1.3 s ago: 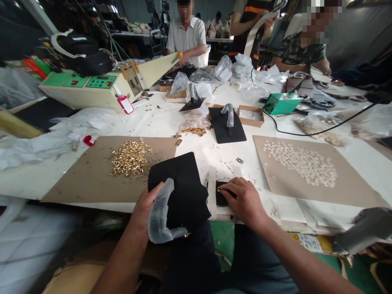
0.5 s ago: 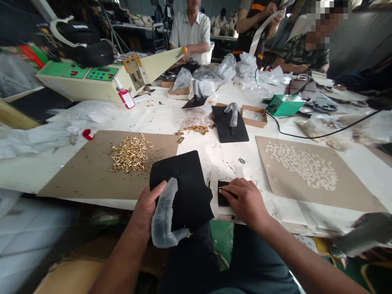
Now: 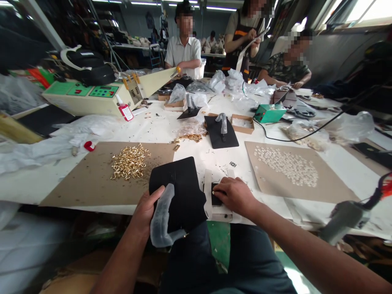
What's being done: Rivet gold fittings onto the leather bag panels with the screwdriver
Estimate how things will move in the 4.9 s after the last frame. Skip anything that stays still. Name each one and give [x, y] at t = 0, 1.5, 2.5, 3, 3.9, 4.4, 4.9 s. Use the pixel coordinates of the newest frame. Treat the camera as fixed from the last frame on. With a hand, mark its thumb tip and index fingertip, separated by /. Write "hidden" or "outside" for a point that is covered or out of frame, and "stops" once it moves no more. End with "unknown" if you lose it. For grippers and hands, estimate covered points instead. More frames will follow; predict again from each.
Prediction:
black and beige striped bag panel with wrapped handle: [178, 196] [222, 253] [215, 223] [223, 213] [222, 207] [219, 222] [220, 223]
left hand: [168, 187]/[171, 184] [215, 218]/[211, 213] [210, 190]/[207, 188] [211, 189]/[216, 182] [212, 191]/[212, 185] [215, 197]/[214, 189] [215, 198]/[214, 190]
right hand: [216, 192]/[214, 193] [226, 221]/[222, 219] [222, 191]/[225, 195] [221, 190]/[220, 189] [260, 159]/[258, 162] [259, 162]/[262, 165] [258, 158]/[256, 159]

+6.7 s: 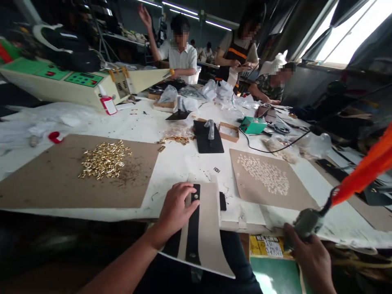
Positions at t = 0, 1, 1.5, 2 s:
black and beige striped bag panel with wrapped handle: [199, 229] [196, 239] stops
grey electric screwdriver: hidden hidden [185, 160] [201, 158]

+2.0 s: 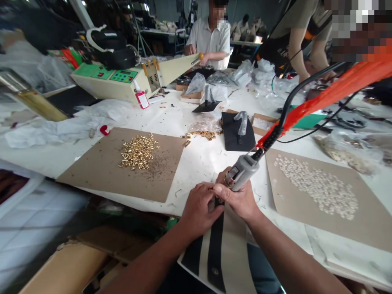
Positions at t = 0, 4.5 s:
right hand: [212, 187]/[222, 190] [140, 144]/[140, 145]

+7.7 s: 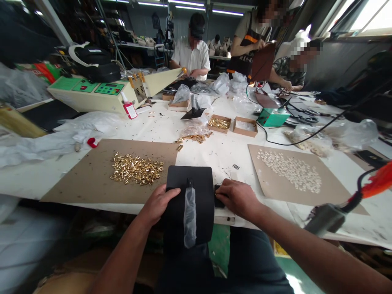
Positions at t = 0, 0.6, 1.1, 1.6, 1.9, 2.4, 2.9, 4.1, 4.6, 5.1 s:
black and beige striped bag panel with wrapped handle: [190, 208] [198, 264] [231, 258] [231, 253] [224, 236] [223, 226] [222, 224] [225, 207] [226, 208] [223, 224]
left hand: [183, 189]/[185, 185] [195, 234]/[196, 218] [208, 220]/[194, 205] [223, 221]/[218, 218] [219, 193]/[214, 189] [214, 189]/[211, 188] [213, 188]/[211, 187] [217, 194]/[216, 187] [217, 194]/[215, 187] [216, 198]/[217, 190]
right hand: [219, 195]/[217, 198] [198, 286]/[196, 235] [239, 222]/[227, 221] [232, 213]/[229, 212] [226, 192]/[226, 193] [223, 188]/[227, 194] [223, 187]/[227, 192] [251, 177]/[249, 174] [277, 169]/[274, 170] [274, 173]/[276, 176]

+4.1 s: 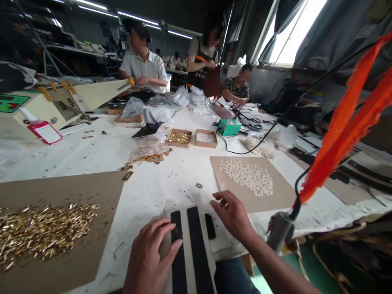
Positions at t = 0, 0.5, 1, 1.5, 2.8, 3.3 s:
black and beige striped bag panel with wrapped handle: [187, 255] [188, 255] [184, 286] outside outside [185, 280]
grey electric screwdriver: [279, 230] [279, 230] [279, 230] [279, 230] [279, 230] [290, 234]
small pale washer: hidden hidden hidden [231, 195] [176, 236] [176, 236]
left hand: [177, 237]/[174, 227] [176, 238]/[173, 228] [175, 244]/[175, 233] [177, 248]/[175, 236] [177, 242]/[176, 230] [177, 239]/[176, 229]
right hand: [214, 201]/[212, 197] [239, 182]/[237, 183] [237, 187]/[240, 190] [238, 190]/[239, 193] [198, 236]/[197, 229] [278, 235]/[283, 233]

